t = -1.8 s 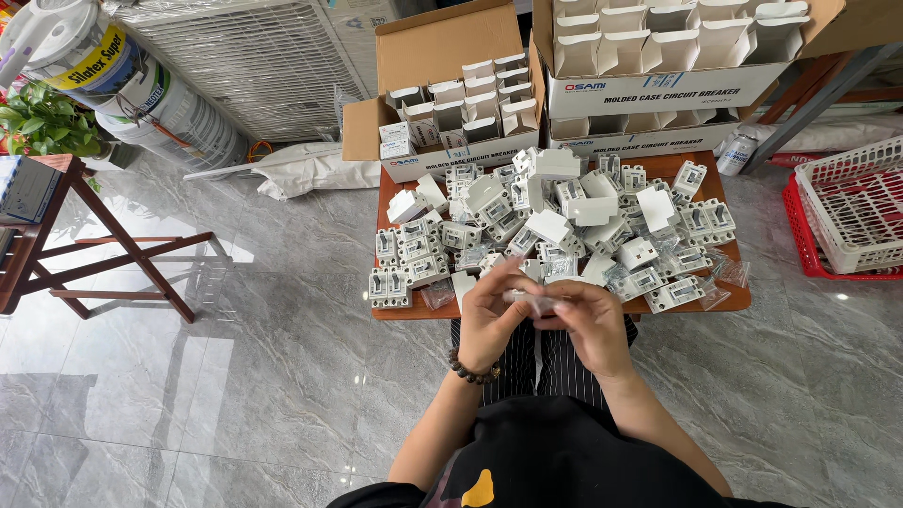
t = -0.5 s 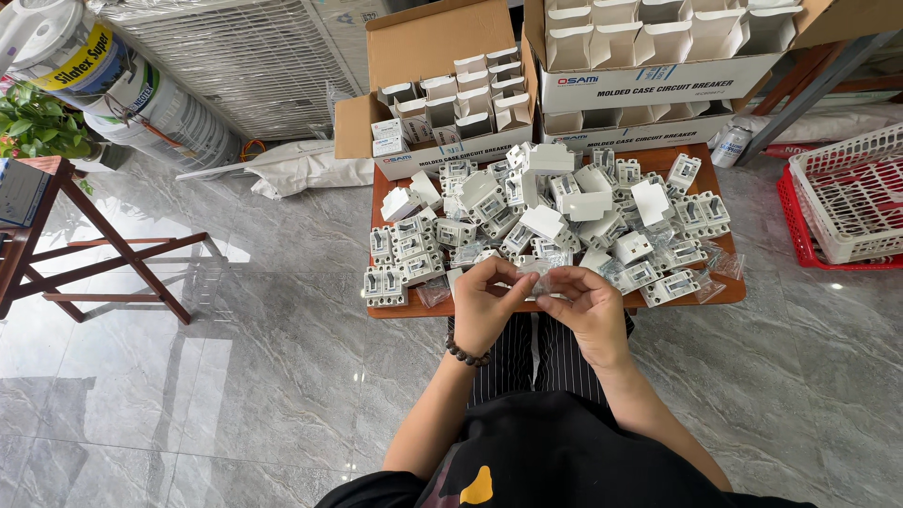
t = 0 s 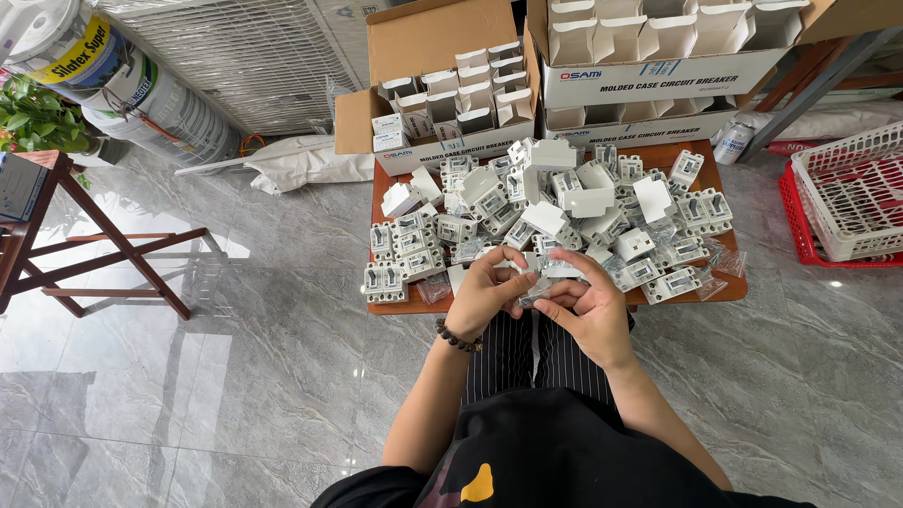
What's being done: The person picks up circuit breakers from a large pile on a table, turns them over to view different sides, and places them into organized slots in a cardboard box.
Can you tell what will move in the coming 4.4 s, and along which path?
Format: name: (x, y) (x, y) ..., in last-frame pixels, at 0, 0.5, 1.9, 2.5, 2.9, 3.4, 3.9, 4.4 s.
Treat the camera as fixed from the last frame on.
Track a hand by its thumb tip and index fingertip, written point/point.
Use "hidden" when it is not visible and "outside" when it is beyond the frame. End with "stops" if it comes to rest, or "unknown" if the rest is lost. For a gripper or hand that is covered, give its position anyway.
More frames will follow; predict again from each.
small clear bag of screws: (533, 286) (548, 280) (575, 281) hidden hidden hidden hidden hidden
left hand: (532, 277)/(520, 263) (555, 290)/(555, 274) (571, 280)/(573, 282) (525, 284)/(530, 272) (533, 271)/(554, 259) (544, 280)/(560, 274) (546, 285)/(559, 280) (551, 293)/(560, 288)
right hand: (539, 302)/(558, 258) (557, 282)/(571, 263) (582, 282)/(584, 279) (577, 279)/(583, 269) (567, 277)/(569, 269) (572, 281)/(581, 259) (573, 284)/(570, 269) (573, 291)/(570, 285)

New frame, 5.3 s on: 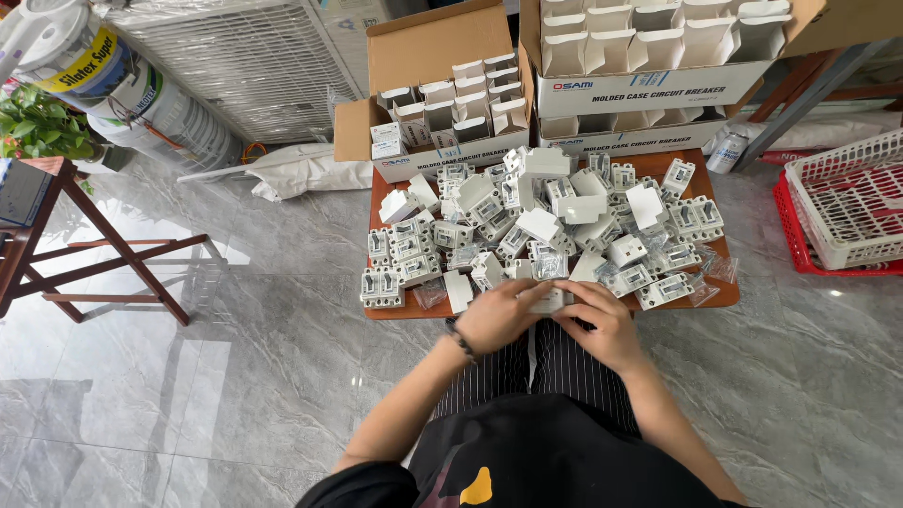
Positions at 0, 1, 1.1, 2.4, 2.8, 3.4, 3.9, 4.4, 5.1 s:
small white product box: (547, 301) (405, 118) (406, 118) (410, 146) stops
white circuit breaker: (539, 226) (539, 226) (539, 226) (540, 227) (529, 236) (539, 273) (556, 293) (559, 296) (548, 298)
left hand: (534, 312)/(548, 281) (389, 131)/(398, 105) (389, 134)/(398, 107) (527, 239)/(551, 217) (519, 242)/(539, 227) (529, 268)/(547, 268) (526, 328)/(543, 284) (562, 330)/(565, 300) (542, 303)/(546, 300)
right hand: (552, 316)/(552, 314) (559, 298)/(553, 292) (561, 298)/(555, 290) (545, 323)/(539, 320) (557, 296)/(554, 284) (572, 258)/(527, 270) (569, 266)/(535, 280) (582, 272)/(553, 276) (571, 281)/(541, 286)

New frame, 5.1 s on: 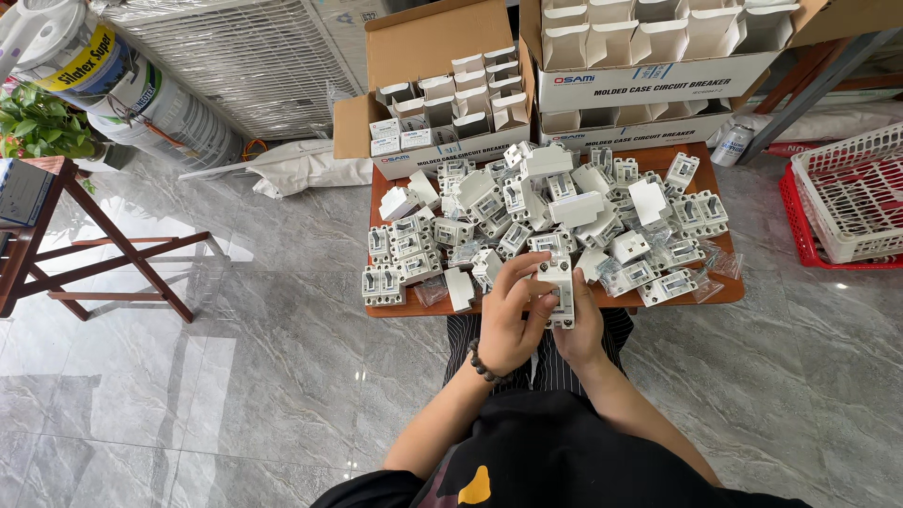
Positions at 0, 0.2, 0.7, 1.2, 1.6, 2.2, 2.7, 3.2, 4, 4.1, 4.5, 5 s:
white circuit breaker: (557, 291) (558, 290) (568, 294) (560, 307) (539, 276) (536, 284) (534, 280) (549, 277) (541, 276) (543, 274) (552, 283) (554, 276)
left hand: (553, 295)/(556, 293) (551, 286)/(537, 255) (578, 318)/(567, 305) (537, 308)/(541, 250) (526, 297)/(516, 258) (517, 294)/(505, 256) (514, 295)/(496, 250) (523, 297)/(507, 256) (512, 290)/(495, 267) (515, 293)/(500, 272) (538, 303)/(523, 272) (536, 304)/(523, 269)
right hand: (580, 274)/(550, 279) (577, 276)/(546, 279) (570, 281)/(552, 266) (589, 258)/(531, 310) (604, 283)/(570, 253) (553, 302)/(567, 264) (551, 298)/(565, 262) (564, 299)/(580, 255) (582, 288)/(572, 275) (588, 278)/(569, 276) (583, 264)/(553, 269) (593, 264)/(561, 259)

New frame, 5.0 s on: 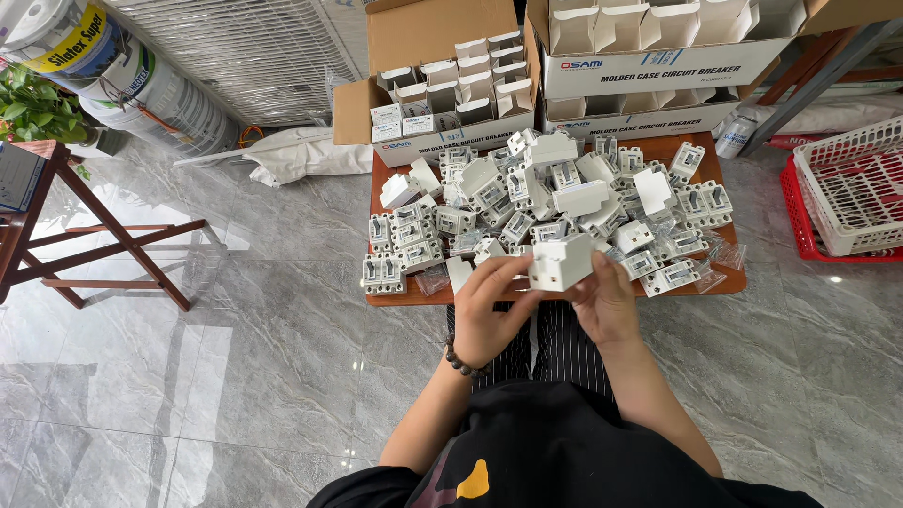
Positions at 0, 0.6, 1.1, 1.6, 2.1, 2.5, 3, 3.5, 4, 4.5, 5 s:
white circuit breaker: (560, 262) (567, 272) (549, 260) (550, 254) (574, 248) (612, 254) (631, 271) (591, 281) (564, 296) (555, 268) (558, 274)
small white product box: (476, 110) (476, 110) (476, 110) (476, 110) (475, 108) (500, 133) (570, 275) (560, 283) (574, 271) (575, 276) (569, 277)
left hand: (542, 290)/(529, 255) (537, 268)/(554, 250) (514, 270)/(509, 235) (480, 156)/(482, 144) (455, 126)/(465, 104) (477, 142)/(478, 121) (559, 275)/(568, 264) (575, 301)/(569, 250) (552, 306)/(555, 268) (557, 284)/(557, 255) (549, 286)/(552, 260)
right hand: (598, 251)/(566, 247) (548, 296)/(596, 256) (565, 283)/(590, 249) (561, 287)/(581, 250) (587, 276)/(598, 241) (626, 276)/(628, 246) (645, 297)/(651, 266) (604, 306)/(613, 273) (565, 293)/(571, 280) (564, 284)/(576, 249) (564, 289)/(573, 256)

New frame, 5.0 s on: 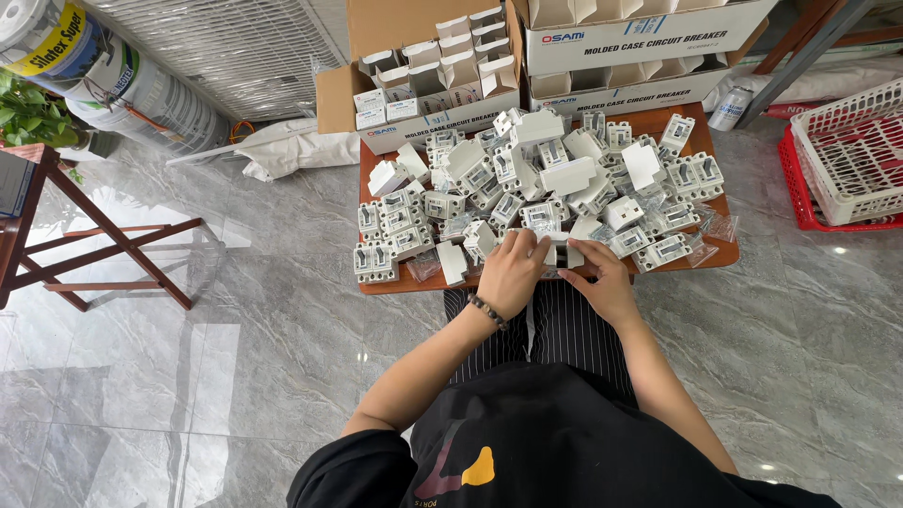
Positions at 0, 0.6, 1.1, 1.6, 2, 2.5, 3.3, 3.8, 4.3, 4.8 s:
small white product box: (562, 260) (552, 261) (541, 260) stops
small clear bag of screws: (456, 227) (456, 227) (457, 225) (503, 249) (531, 241) (540, 238) (538, 238) (541, 250) (536, 256) (531, 266)
left hand: (543, 270)/(545, 244) (536, 274)/(545, 266) (453, 243)/(452, 221) (479, 233)/(486, 237) (498, 229)/(512, 215) (531, 262)/(521, 245) (532, 257)/(530, 251) (530, 256)/(534, 251) (521, 250)/(528, 247) (534, 270)/(523, 264)
right hand: (558, 272)/(566, 238) (560, 271)/(570, 240) (550, 278)/(578, 233) (528, 269)/(526, 242) (543, 265)/(542, 261) (549, 259)/(550, 258) (548, 255)/(545, 261) (543, 260)/(552, 259) (540, 271)/(543, 261) (540, 273)/(544, 266)

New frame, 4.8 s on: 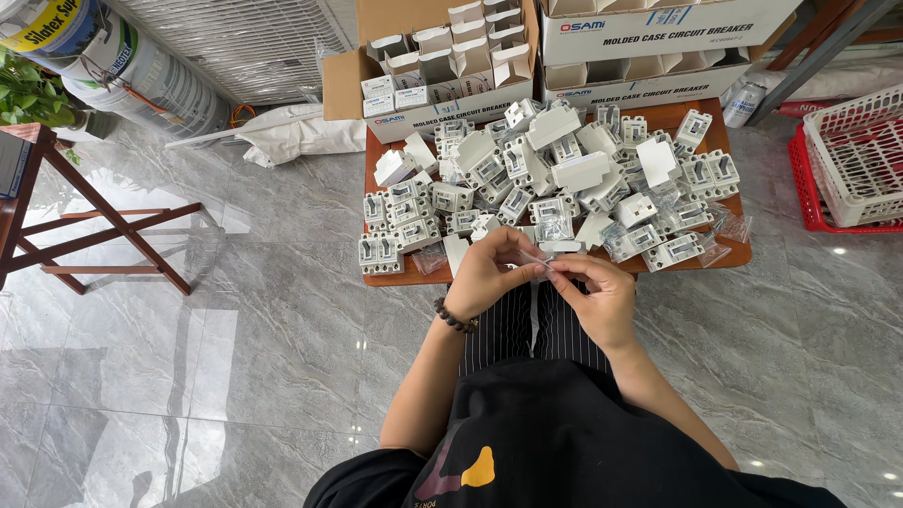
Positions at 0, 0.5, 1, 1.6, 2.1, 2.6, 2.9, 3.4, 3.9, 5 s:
small clear bag of screws: (540, 262) (572, 259) (577, 254) hidden hidden hidden hidden hidden hidden hidden
left hand: (544, 266)/(533, 260) (564, 262)/(563, 251) (566, 255)/(567, 254) (559, 268)/(567, 261) (576, 278)/(567, 252) (540, 269)/(528, 244) (540, 263)/(547, 252) (544, 263)/(551, 256) (546, 261)/(551, 256) (548, 268)/(550, 265)
right hand: (549, 270)/(554, 263) (580, 258)/(588, 253) (590, 261)/(576, 233) (589, 261)/(578, 232) (587, 260)/(575, 232) (574, 262)/(588, 248) (571, 257)/(569, 249) (573, 262)/(567, 252) (571, 259)/(568, 254) (571, 265)/(567, 264)

